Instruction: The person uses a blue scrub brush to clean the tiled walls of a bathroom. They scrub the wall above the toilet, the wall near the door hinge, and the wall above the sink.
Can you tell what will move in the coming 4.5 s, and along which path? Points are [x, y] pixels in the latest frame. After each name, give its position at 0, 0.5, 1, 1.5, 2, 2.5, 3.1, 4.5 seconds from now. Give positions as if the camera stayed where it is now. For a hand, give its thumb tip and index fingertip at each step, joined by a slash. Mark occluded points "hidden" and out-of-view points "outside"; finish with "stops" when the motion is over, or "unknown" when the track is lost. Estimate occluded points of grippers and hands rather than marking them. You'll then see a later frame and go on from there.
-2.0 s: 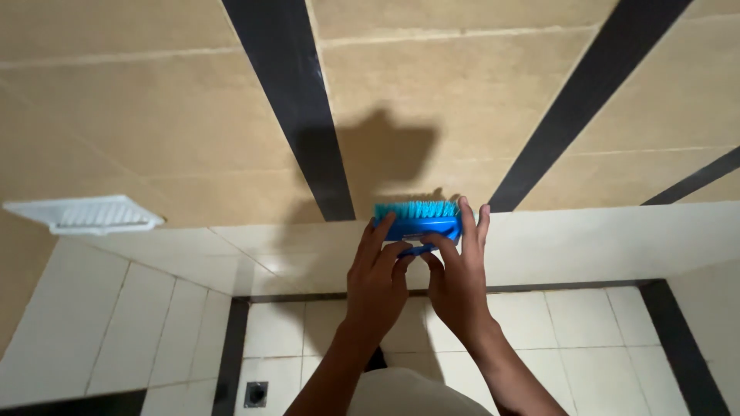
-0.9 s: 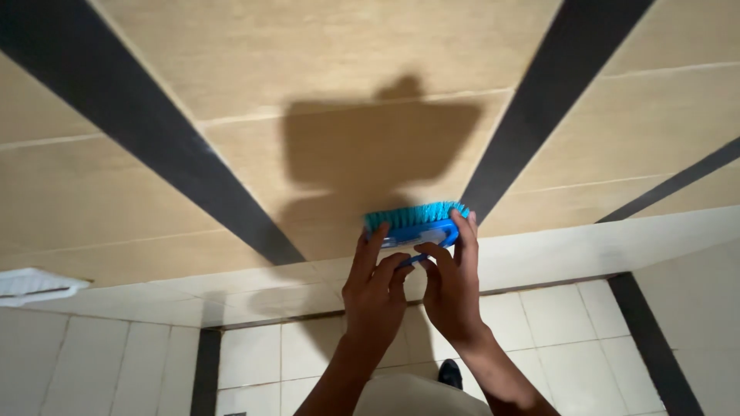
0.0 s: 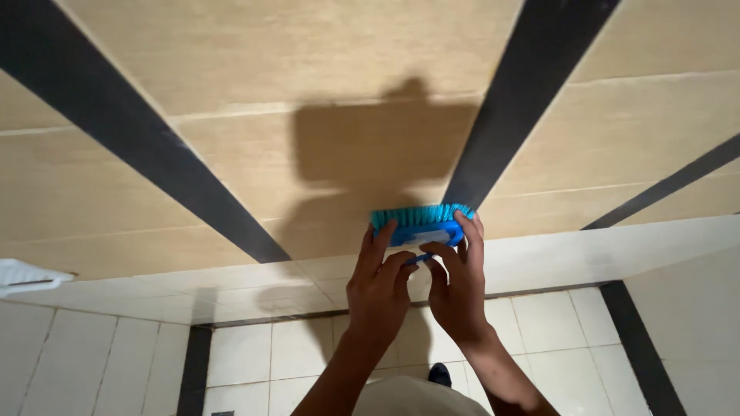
blue scrub brush: [423, 230] [364, 237] [315, 243] [326, 252] [334, 261] [330, 256] [331, 244] [467, 228]
left hand: [409, 265]/[409, 257] [349, 274]/[347, 267] [302, 279]/[300, 273] [314, 285]/[313, 280] [322, 295]/[325, 285] [317, 287]/[320, 278] [321, 279]/[319, 270] [455, 260]/[454, 250]
right hand: [434, 262]/[424, 249] [373, 270]/[361, 257] [325, 273]/[313, 262] [335, 278]/[324, 269] [339, 290]/[333, 268] [328, 285]/[328, 266] [334, 276]/[331, 256] [467, 258]/[469, 240]

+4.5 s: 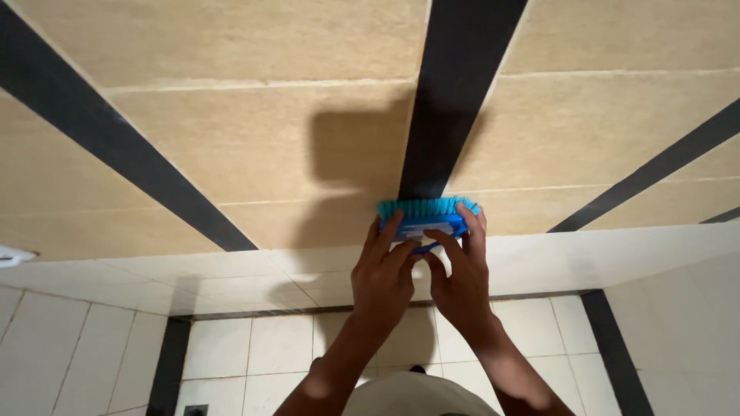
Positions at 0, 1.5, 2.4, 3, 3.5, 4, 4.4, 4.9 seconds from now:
blue scrub brush: [428, 222] [355, 250] [356, 246] [370, 242] [363, 275] [294, 345] outside outside
left hand: [415, 254]/[414, 244] [343, 277]/[338, 273] [342, 275]/[342, 267] [358, 273]/[357, 266] [361, 306]/[355, 297] [301, 386]/[293, 376] outside outside
right hand: [427, 252]/[428, 233] [358, 276]/[352, 263] [362, 275]/[353, 262] [379, 274]/[379, 255] [384, 294]/[382, 279] [332, 349]/[321, 340] outside outside

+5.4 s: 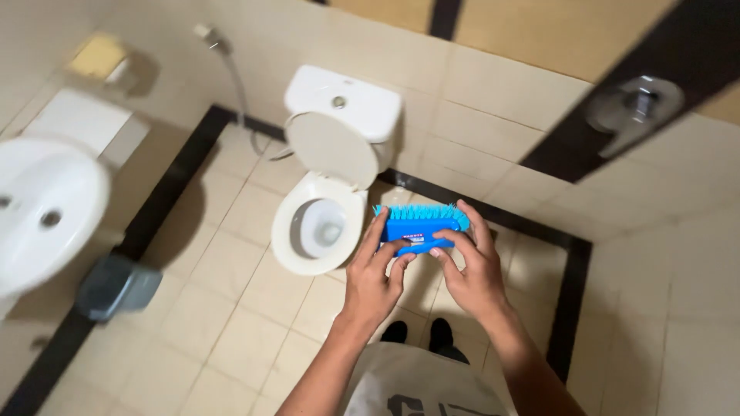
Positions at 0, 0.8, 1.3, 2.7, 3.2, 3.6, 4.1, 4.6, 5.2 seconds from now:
blue scrub brush: [421, 226] [363, 275] [333, 296] [112, 290] [67, 207] [40, 151] [19, 122] [65, 109] [92, 117]
left hand: [410, 253]/[406, 244] [377, 303]/[363, 312] [350, 327]/[338, 336] [130, 318]/[115, 310] [80, 229]/[70, 228] [43, 177]/[37, 168] [12, 155]/[4, 124] [55, 143]/[44, 111] [94, 119]/[72, 110]
right hand: [433, 251]/[437, 236] [393, 280]/[382, 272] [366, 296]/[353, 293] [150, 286]/[134, 287] [103, 208]/[84, 204] [75, 155]/[55, 150] [51, 128]/[35, 118] [92, 110]/[78, 104] [113, 117]/[101, 113]

